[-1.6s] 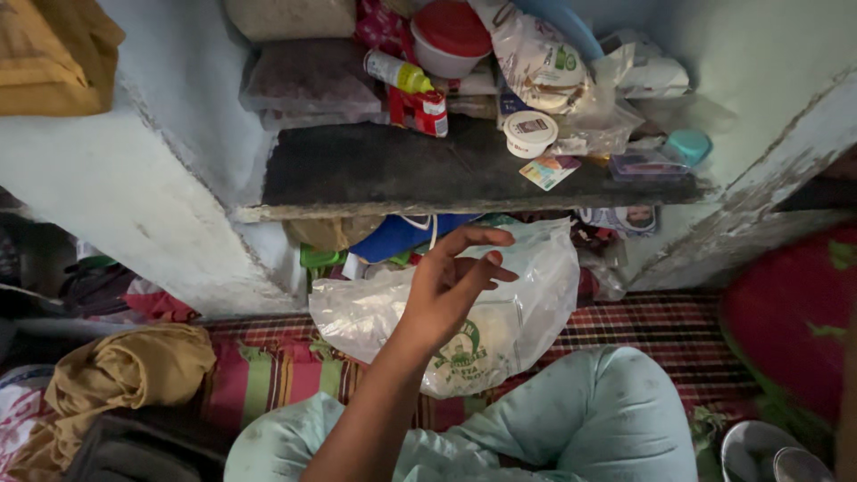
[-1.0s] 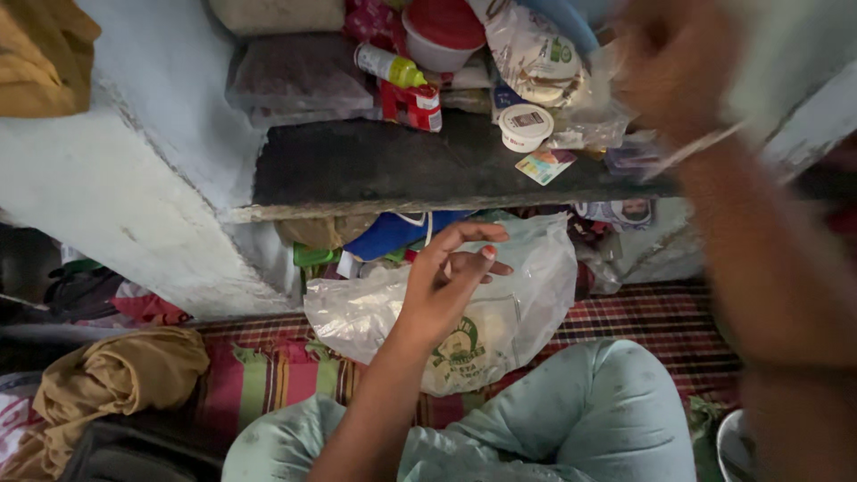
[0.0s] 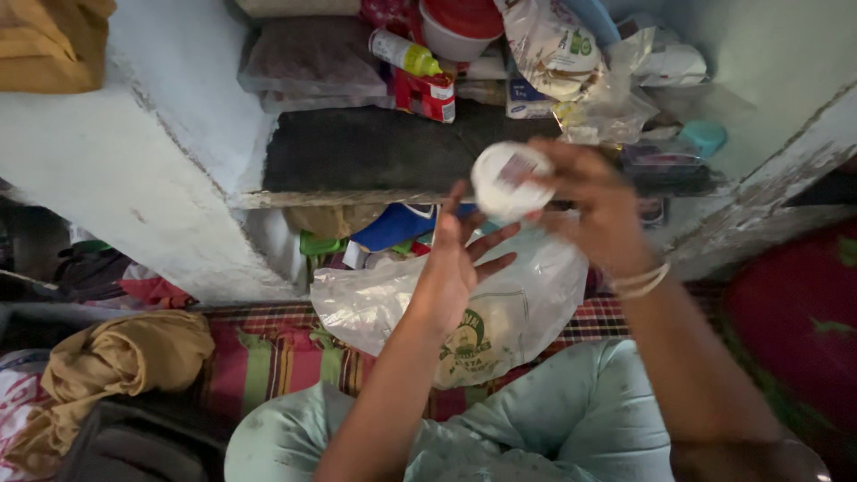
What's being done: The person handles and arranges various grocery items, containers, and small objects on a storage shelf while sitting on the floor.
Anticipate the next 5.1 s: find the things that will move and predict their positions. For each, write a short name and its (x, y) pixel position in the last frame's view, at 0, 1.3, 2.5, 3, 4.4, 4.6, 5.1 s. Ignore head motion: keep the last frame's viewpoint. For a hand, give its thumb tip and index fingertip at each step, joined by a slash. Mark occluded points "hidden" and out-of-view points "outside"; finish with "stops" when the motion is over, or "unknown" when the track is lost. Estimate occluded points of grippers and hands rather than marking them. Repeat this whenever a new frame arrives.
small white round tub: (512, 181) (679, 284) hidden hidden (674, 360) stops
small clear plastic bag: (605, 114) (605, 114) (596, 114) (501, 223) (426, 257) (416, 255) (386, 221)
left hand: (449, 215)/(468, 189) (449, 230)/(457, 212) (451, 245)/(456, 231) (493, 265)/(466, 212) (420, 266)/(425, 248) (412, 262)/(430, 239) (397, 260)/(406, 237)
right hand: (524, 219)/(522, 177) (655, 295)/(706, 254) (615, 91)/(618, 75) (515, 177)/(509, 163) (476, 280)/(474, 261) (479, 285)/(464, 265) (559, 230)/(551, 206)

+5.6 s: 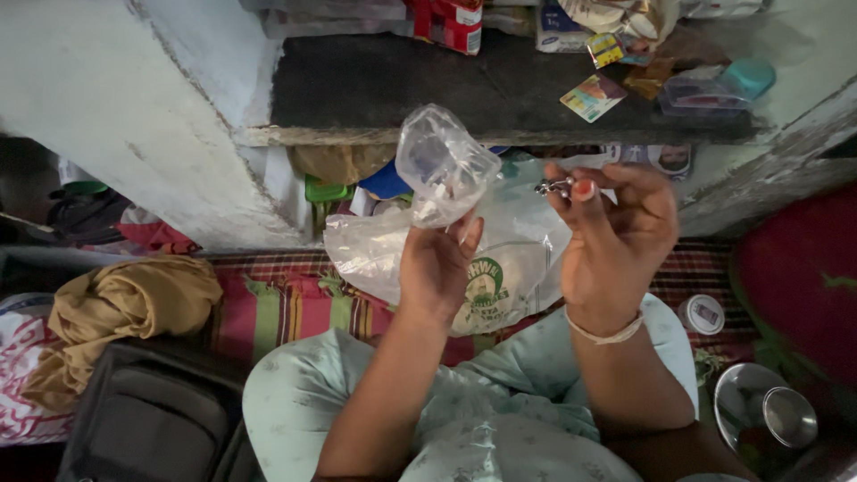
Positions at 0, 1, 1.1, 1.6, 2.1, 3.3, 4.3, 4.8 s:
small clear plastic bag: (445, 163) (493, 163) (499, 166) (504, 166) (484, 207) (506, 203) hidden hidden
left hand: (429, 212)/(442, 185) (457, 238)/(450, 196) (448, 238)/(447, 191) (477, 221)/(444, 184) (467, 216)/(461, 193) (485, 217)/(473, 191) (386, 189)/(420, 157) (276, 210)/(354, 178)
right hand: (583, 184)/(604, 173) (529, 202)/(515, 204) (553, 191)/(538, 205) (615, 167)/(621, 148) (505, 227)/(508, 206) (516, 223)/(525, 174) unknown

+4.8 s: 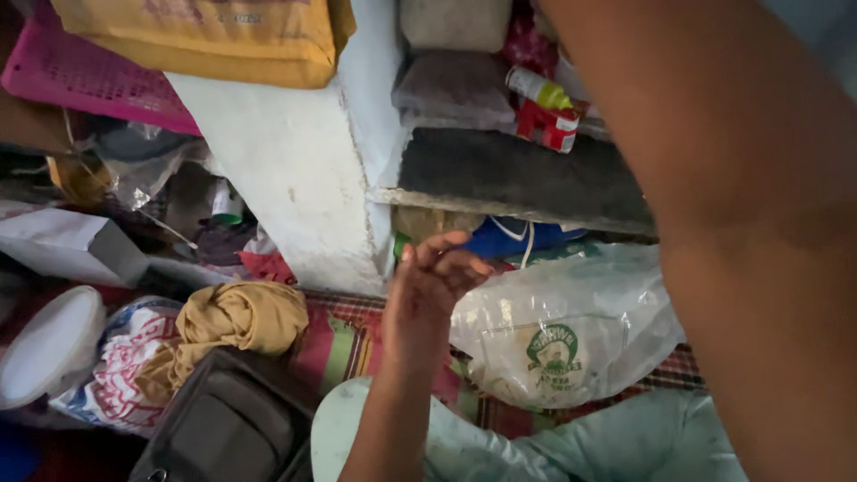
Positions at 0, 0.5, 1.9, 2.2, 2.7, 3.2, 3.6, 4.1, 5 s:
white bottle with yellow cap: (538, 88) hidden (566, 303) (552, 287) (425, 277) (327, 321) (353, 352) stops
strip of red and yellow sachets: (546, 126) (546, 126) (546, 126) (546, 126) (546, 126) (546, 126) (546, 126) (533, 112) (578, 179)
left hand: (405, 250)/(465, 236) (429, 246)/(481, 239) (562, 333)/(561, 307) (556, 311)/(551, 279) (439, 294)/(425, 264) (342, 330)/(331, 307) (384, 297)/(361, 246) (531, 261)/(510, 179) (572, 228)/(542, 174)

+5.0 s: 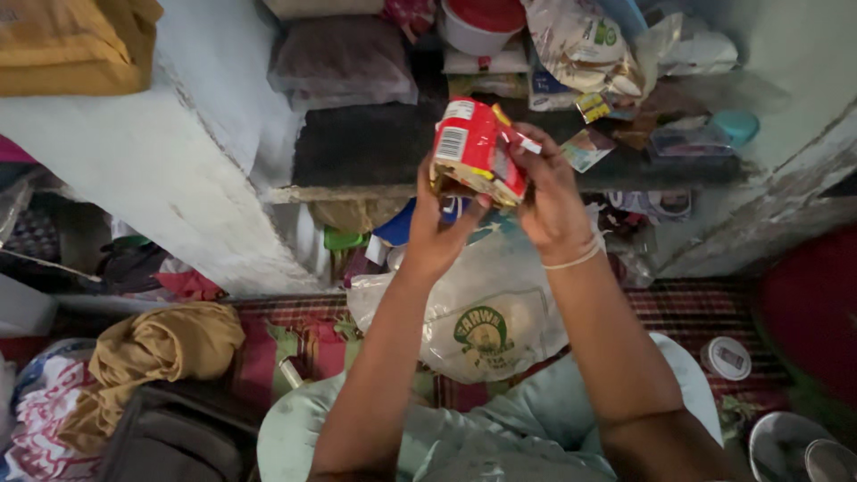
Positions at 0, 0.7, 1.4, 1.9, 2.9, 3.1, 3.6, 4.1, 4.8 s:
strip of red and yellow sachets: (478, 151) (479, 155) (456, 189) (474, 208) (481, 209) (476, 223) (513, 302) (502, 280) (499, 290)
white plastic bag with green logo: (482, 308) (482, 308) (482, 308) (482, 308) (482, 308) (482, 308) (482, 308) (493, 313) (500, 317)
left hand: (487, 202)/(449, 149) (415, 172)/(430, 156) (449, 201)/(440, 166) (469, 244)/(435, 156) (474, 262)/(415, 169) (413, 206)/(454, 200) (504, 289)/(495, 263) (500, 299)/(485, 274) (512, 280)/(507, 252)
right hand: (520, 149)/(518, 127) (479, 181)/(480, 143) (512, 162)/(504, 116) (484, 200)/(494, 161) (496, 243)/(503, 182) (504, 240)/(503, 198) (520, 313)/(519, 273) (505, 291)/(511, 265) (567, 211)/(572, 207)

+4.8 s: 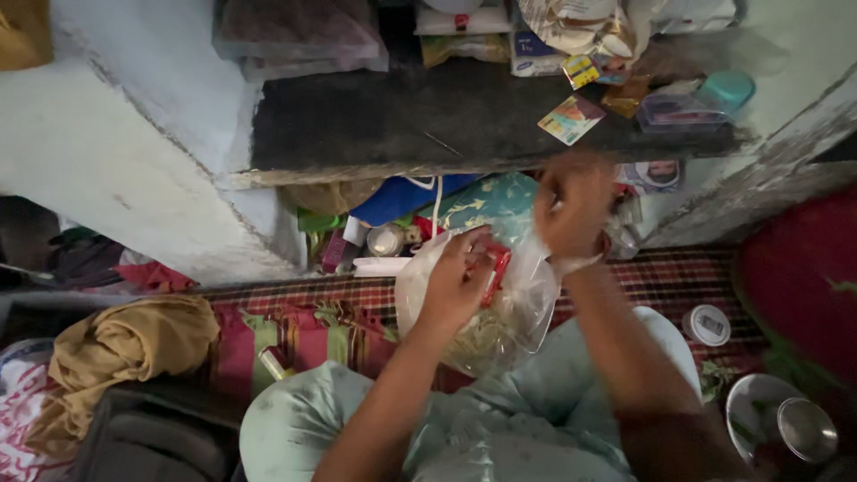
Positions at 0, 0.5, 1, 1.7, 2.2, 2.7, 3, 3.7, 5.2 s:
small yellow sachet: (580, 71) (573, 64) (333, 127) (333, 127) (333, 127) (315, 128) (304, 129) (454, 197) hidden
pink and blue sachet: (612, 71) (561, 96) (520, 117) (424, 112) (388, 114) (363, 96) (376, 86) (453, 149) (463, 152)
colourful plastic card: (570, 119) (570, 119) (570, 119) (570, 119) (570, 119) (570, 119) (570, 119) (547, 145) (455, 177)
gold foil sachet: (624, 98) (624, 98) (624, 98) (624, 98) (624, 98) (624, 98) (624, 98) (624, 98) (533, 125)
left hand: (490, 260)/(484, 230) (501, 253)/(514, 242) (496, 252)/(507, 242) (425, 217)/(435, 209) (409, 218)/(415, 208) (387, 215)/(396, 198) (382, 190)/(359, 162) (441, 171)/(433, 170) (458, 183)/(457, 176)
right hand: (547, 184)/(552, 180) (567, 76)/(607, 60) (538, 90)/(539, 85) (434, 111)/(437, 94) (402, 119)/(406, 102) (368, 113)/(383, 76) (385, 101)/(395, 100) (548, 184)/(538, 131) (546, 129)/(545, 119)

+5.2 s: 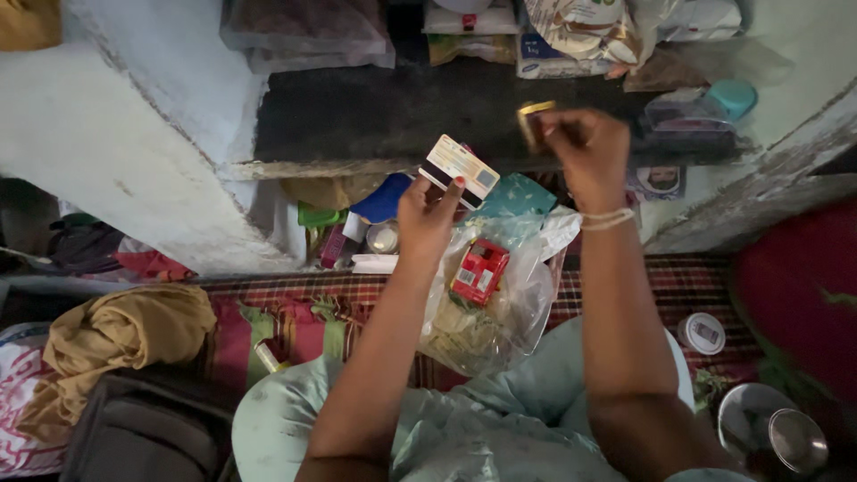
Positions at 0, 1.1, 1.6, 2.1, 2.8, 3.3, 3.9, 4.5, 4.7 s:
colourful plastic card: (459, 171) (465, 171) (478, 226) hidden hidden hidden hidden hidden hidden
gold foil sachet: (537, 125) (462, 175) (486, 236) hidden hidden hidden hidden hidden hidden
clear purple plastic box: (687, 119) (668, 119) (556, 197) (497, 242) (514, 237) (514, 237) hidden hidden hidden
silver blister pack: hidden hidden (679, 95) (679, 95) (678, 94) (590, 142) (489, 284) stops
small teal container: (730, 99) (730, 99) (730, 99) (730, 99) (730, 99) (730, 99) (730, 99) (725, 104) (632, 142)
left hand: (460, 179)/(460, 173) (459, 183)/(467, 175) (476, 245)/(477, 240) (436, 286)/(430, 275) (494, 248)/(479, 216) (482, 229)/(494, 221) (451, 227)/(454, 217) (478, 230)/(482, 224) (489, 237)/(488, 223)
right hand: (549, 130)/(549, 120) (645, 140)/(698, 92) (542, 214)/(573, 200) (494, 255)/(506, 231) (701, 105)/(687, 81) (621, 126)/(597, 115) (491, 258)/(495, 237) (702, 115)/(728, 91) (615, 165)/(668, 115)

